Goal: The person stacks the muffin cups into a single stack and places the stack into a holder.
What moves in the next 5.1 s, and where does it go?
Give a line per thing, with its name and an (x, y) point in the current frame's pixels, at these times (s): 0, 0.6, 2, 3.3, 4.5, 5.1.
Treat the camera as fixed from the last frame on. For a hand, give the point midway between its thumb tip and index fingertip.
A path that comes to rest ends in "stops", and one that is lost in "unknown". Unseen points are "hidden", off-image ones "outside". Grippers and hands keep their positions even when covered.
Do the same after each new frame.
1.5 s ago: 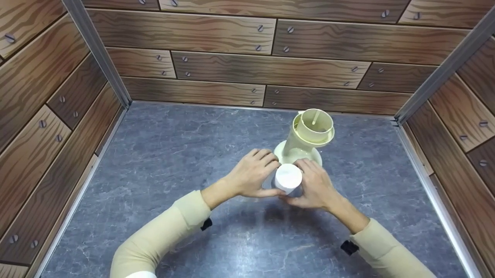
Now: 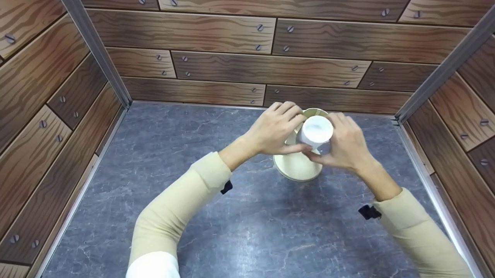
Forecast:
stack of white muffin cups: (316, 132) (324, 116) (325, 111) (322, 113) stops
left hand: (312, 139) (319, 125) (319, 119) (317, 121) stops
right hand: (317, 140) (326, 129) (328, 123) (326, 127) stops

